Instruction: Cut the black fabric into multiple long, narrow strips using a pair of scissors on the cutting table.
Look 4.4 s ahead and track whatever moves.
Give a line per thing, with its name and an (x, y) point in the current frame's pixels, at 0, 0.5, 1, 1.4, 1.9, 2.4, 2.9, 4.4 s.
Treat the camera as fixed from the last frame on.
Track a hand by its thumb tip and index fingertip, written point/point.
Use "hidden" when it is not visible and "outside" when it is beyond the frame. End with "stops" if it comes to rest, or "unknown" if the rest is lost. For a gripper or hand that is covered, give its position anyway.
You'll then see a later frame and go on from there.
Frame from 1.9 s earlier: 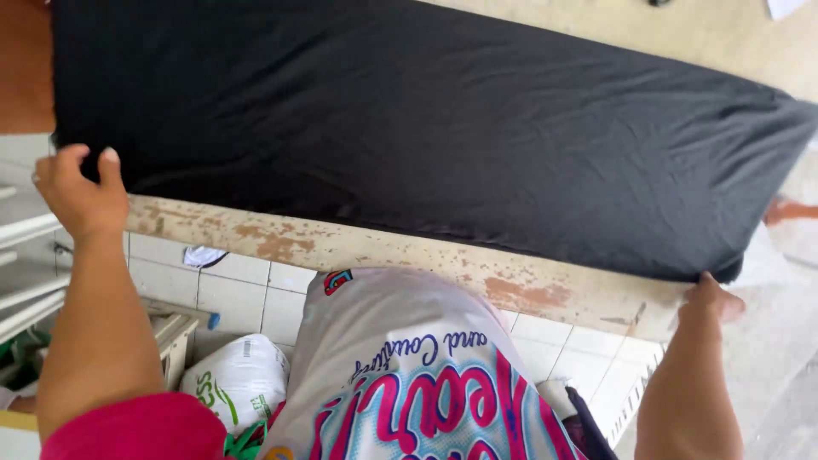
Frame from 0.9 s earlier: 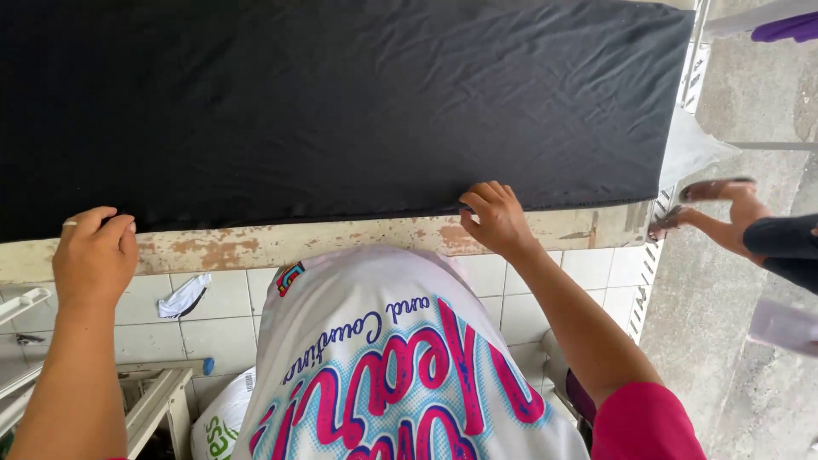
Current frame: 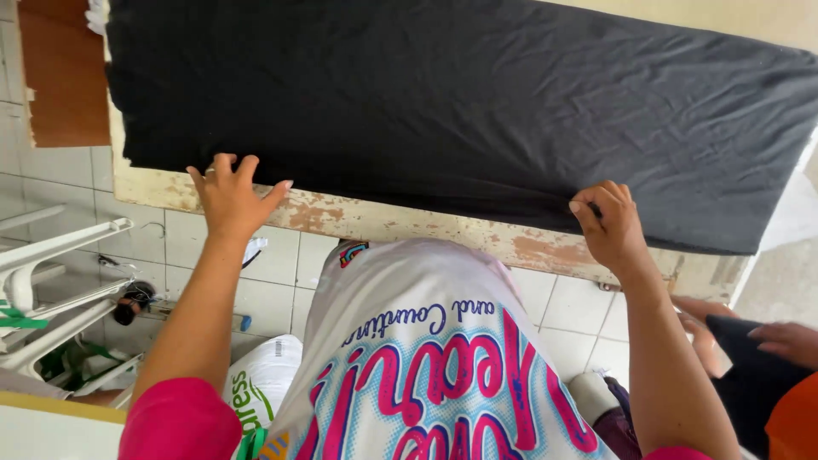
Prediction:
long black fabric: (435, 109) (425, 116) (418, 128) (422, 128) (440, 140) (446, 141) (406, 128) (406, 128)
left hand: (281, 185)/(255, 163) (263, 179)/(261, 176) (256, 186)/(253, 181) (288, 161)/(265, 142) (402, 128)/(363, 69) (456, 31)/outside (369, 31)/outside (298, 114)/(280, 73)
right hand: (572, 205)/(575, 208) (553, 216)/(560, 214) (546, 230)/(550, 227) (613, 214)/(613, 211) (714, 232)/(754, 234) (716, 87)/(765, 63) outside (590, 250)/(642, 237)

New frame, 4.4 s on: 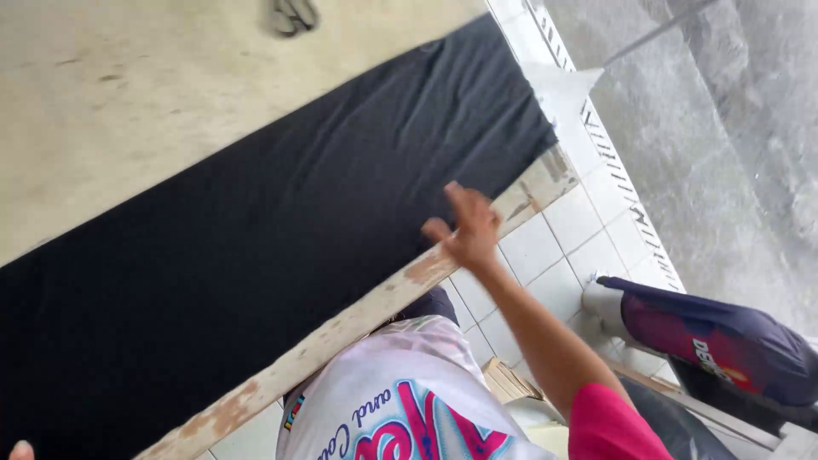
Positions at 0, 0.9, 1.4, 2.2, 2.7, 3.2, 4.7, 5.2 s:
long black fabric: (243, 262) (222, 226) (267, 220) (290, 193) (300, 167) stops
black-handled scissors: (291, 13) (291, 13) (291, 13) (291, 13) (291, 13) (291, 13) outside outside
left hand: (93, 358)/(37, 348) (370, 38)/(351, 34) (402, 14)/(389, 8) outside/(412, 10) outside outside (392, 63)/(343, 26) (401, 55)/(347, 18)
right hand: (428, 226)/(448, 186) (518, 94)/(491, 124) (539, 88)/(521, 94) outside outside (530, 105)/(513, 143) outside outside

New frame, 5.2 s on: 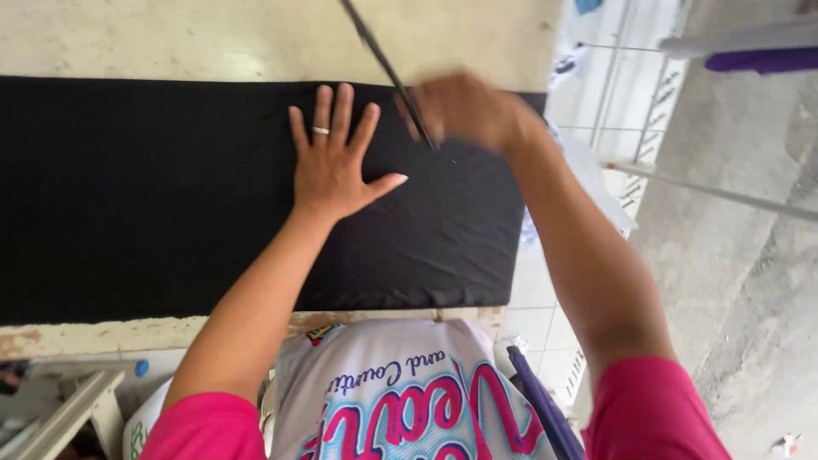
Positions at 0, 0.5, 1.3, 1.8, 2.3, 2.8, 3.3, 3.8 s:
black-handled scissors: (390, 70) (513, 398) (502, 340) (518, 325) (526, 286) (529, 225) (535, 191) (457, 200)
left hand: (406, 179)/(378, 104) (462, 306)/(477, 253) (455, 312)/(469, 256) (495, 313)/(510, 274) (504, 308)/(485, 282) (507, 309)/(505, 271) (508, 303)/(508, 272) (491, 294)/(501, 260)
right hand: (414, 127)/(421, 126) (501, 412)/(493, 413) (479, 340)/(485, 353) (496, 328)/(502, 353) (497, 293)/(502, 311) (500, 233)/(509, 256) (489, 212)/(502, 227) (504, 253)/(532, 216)

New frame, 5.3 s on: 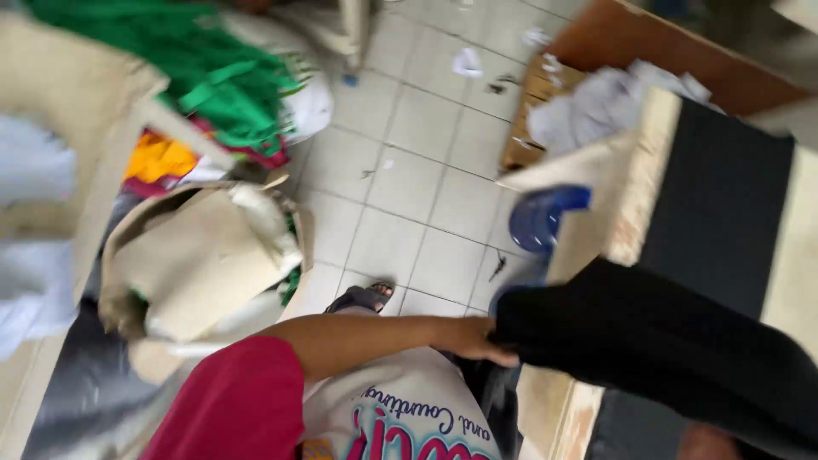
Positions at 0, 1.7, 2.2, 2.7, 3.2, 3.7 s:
black fabric offcut: (639, 339) (174, 65) hidden hidden hidden hidden
left hand: (519, 364)/(524, 338) (256, 221)/(252, 234) (453, 187)/(469, 192) (479, 250)/(484, 257) (572, 312)/(559, 312) (697, 418)/(688, 410)
right hand: (731, 416)/(782, 423) (127, 27)/(132, 26) (129, 18)/(98, 5) (306, 146)/(306, 148) (460, 405)/(455, 400) outside

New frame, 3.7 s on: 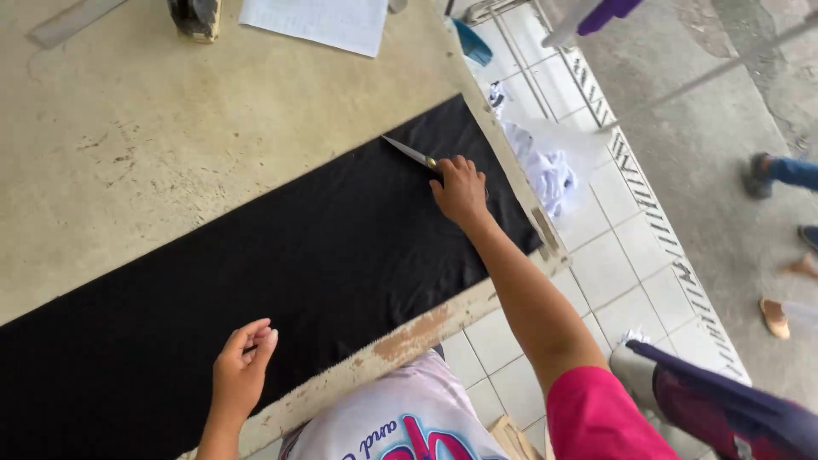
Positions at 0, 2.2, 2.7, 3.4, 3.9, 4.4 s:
long black fabric: (256, 300) (205, 325) (140, 369) (181, 338) (199, 335) (194, 336)
black-handled scissors: (435, 165) outside outside outside outside (372, 320)
right hand: (434, 180)/(439, 163) outside/(330, 438) outside outside outside (352, 322)/(360, 316)

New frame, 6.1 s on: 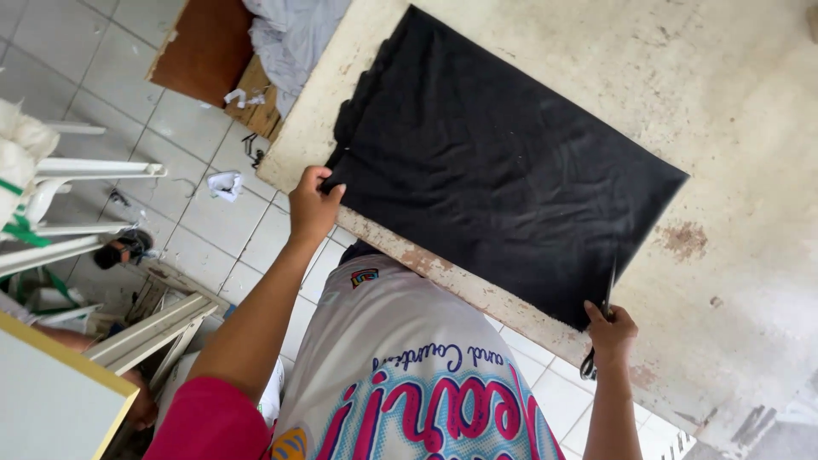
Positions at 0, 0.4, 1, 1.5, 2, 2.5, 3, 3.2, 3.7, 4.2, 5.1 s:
long black fabric: (498, 172) (490, 167) (565, 126) (646, 114) (554, 173) (543, 191) (544, 201) (544, 201) (560, 194) (582, 188) (597, 182)
black-handled scissors: (605, 313) (596, 317) outside outside (659, 335) (657, 335) (700, 283) (741, 281) (790, 262) (790, 262) hidden
left hand: (339, 185)/(325, 175) (348, 189)/(332, 186) outside (477, 37)/(479, 12) (404, 183)/(405, 174) (454, 203)/(453, 173) (541, 122)/(543, 76) (533, 73)/(517, 28) (584, 110)/(583, 108) (610, 101)/(608, 97) (621, 167)/(636, 122)
right hand: (589, 303)/(596, 311) (583, 308)/(589, 316) (788, 257)/(813, 252) outside (640, 322)/(648, 319) (638, 320)/(657, 319) (677, 277)/(693, 273) (716, 279)/(731, 274) (669, 157)/(675, 153) (676, 157)/(682, 156) (810, 67)/outside

